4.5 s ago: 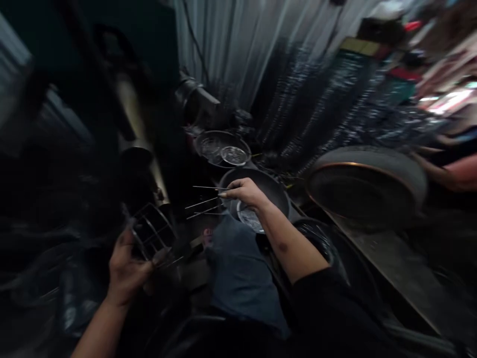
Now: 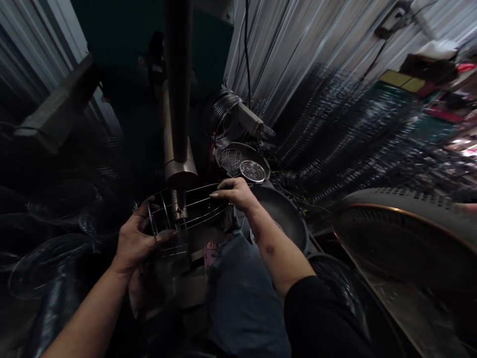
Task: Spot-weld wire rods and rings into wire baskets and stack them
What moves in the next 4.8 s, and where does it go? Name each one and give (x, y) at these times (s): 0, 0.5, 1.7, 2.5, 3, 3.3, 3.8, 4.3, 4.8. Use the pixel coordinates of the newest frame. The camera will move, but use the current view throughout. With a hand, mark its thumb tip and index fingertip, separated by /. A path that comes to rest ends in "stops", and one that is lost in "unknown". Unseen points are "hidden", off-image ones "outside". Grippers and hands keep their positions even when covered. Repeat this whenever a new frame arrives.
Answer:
wire basket frame: (183, 215) (183, 217) (171, 280) (177, 259) (176, 240) (176, 231) (175, 221) (178, 220) (176, 224)
left hand: (175, 227)/(153, 198) (177, 228)/(160, 200) (168, 302)/(155, 266) (174, 287)/(146, 257) (178, 262)/(153, 231) (177, 255)/(155, 225) (177, 244)/(153, 215) (182, 242)/(159, 213) (183, 244)/(158, 218)
right hand: (212, 195)/(217, 195) (211, 194)/(217, 194) (158, 256)/(166, 257) (199, 226)/(205, 229) (197, 212)/(203, 213) (194, 205)/(199, 209) (193, 194)/(198, 199) (193, 192)/(198, 199) (202, 196)/(207, 199)

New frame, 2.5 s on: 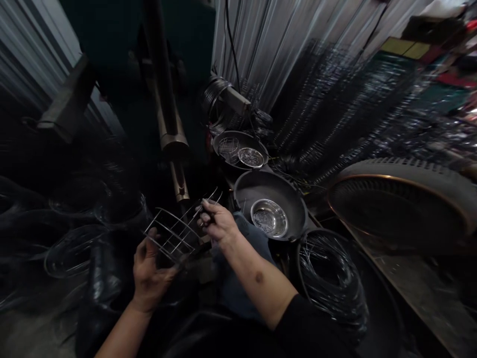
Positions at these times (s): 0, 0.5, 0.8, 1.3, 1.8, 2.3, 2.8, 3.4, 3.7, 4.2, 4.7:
wire basket frame: (181, 231) (179, 216) (178, 209) (176, 201) (179, 200) (178, 203) (175, 200) (176, 196) (177, 199) (180, 254) (177, 294)
left hand: (181, 255)/(154, 230) (183, 235)/(158, 211) (181, 230)/(160, 206) (181, 221)/(157, 197) (184, 219)/(162, 196) (185, 220)/(162, 201) (181, 216)/(157, 196) (182, 213)/(160, 195) (184, 214)/(160, 196) (182, 292)/(169, 264) (169, 260)/(170, 249)
right hand: (198, 203)/(203, 205) (195, 191)/(201, 192) (191, 185)/(196, 188) (190, 176)/(195, 181) (190, 174)/(194, 180) (197, 177)/(203, 180) (188, 172)/(196, 176) (187, 169)/(194, 174) (187, 169)/(194, 173) (193, 237)/(195, 228) (185, 309)/(185, 295)

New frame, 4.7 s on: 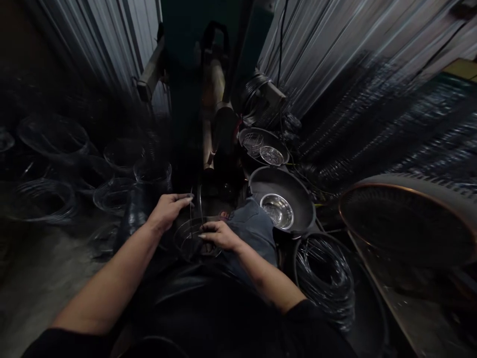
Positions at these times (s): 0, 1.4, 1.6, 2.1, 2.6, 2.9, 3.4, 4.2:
wire basket frame: (194, 229) (200, 216) (204, 224) (209, 219) (209, 216) (212, 216) (213, 215) (214, 208)
left hand: (194, 201)/(193, 199) (202, 200)/(207, 191) (202, 187)/(204, 178) (204, 166)/(206, 170) (200, 158)/(205, 159) (201, 158)/(205, 160) (204, 156)/(205, 162) (198, 160)/(195, 157)
right hand: (198, 238)/(198, 234) (219, 196)/(214, 189) (217, 185)/(213, 182) (221, 165)/(217, 168) (215, 158)/(215, 158) (215, 158)/(214, 159) (218, 157)/(214, 158) (227, 157)/(229, 157)

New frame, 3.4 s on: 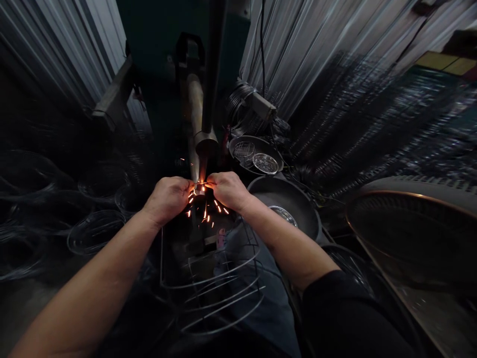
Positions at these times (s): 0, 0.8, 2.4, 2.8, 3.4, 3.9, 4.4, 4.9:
wire basket frame: (210, 261) (210, 256) hidden hidden hidden (184, 231) (183, 223) (181, 208)
short wire rod: hidden hidden hidden hidden hidden (212, 227) (207, 211) (202, 189)
left hand: (192, 187)/(194, 191) (184, 197)/(181, 189) unknown
right hand: (209, 185)/(205, 185) (219, 187)/(222, 183) (252, 209)/(251, 204) unknown

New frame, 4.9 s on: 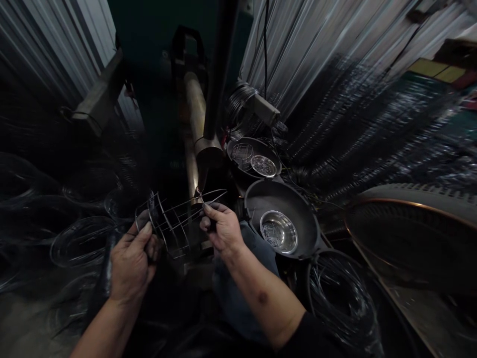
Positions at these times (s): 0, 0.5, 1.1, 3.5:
left hand: (155, 222)/(151, 233) (152, 218)/(150, 216) (150, 209)/(143, 218) unknown
right hand: (203, 206)/(207, 208) (204, 201)/(206, 203) (206, 186)/(209, 191) (274, 231)/(276, 230)

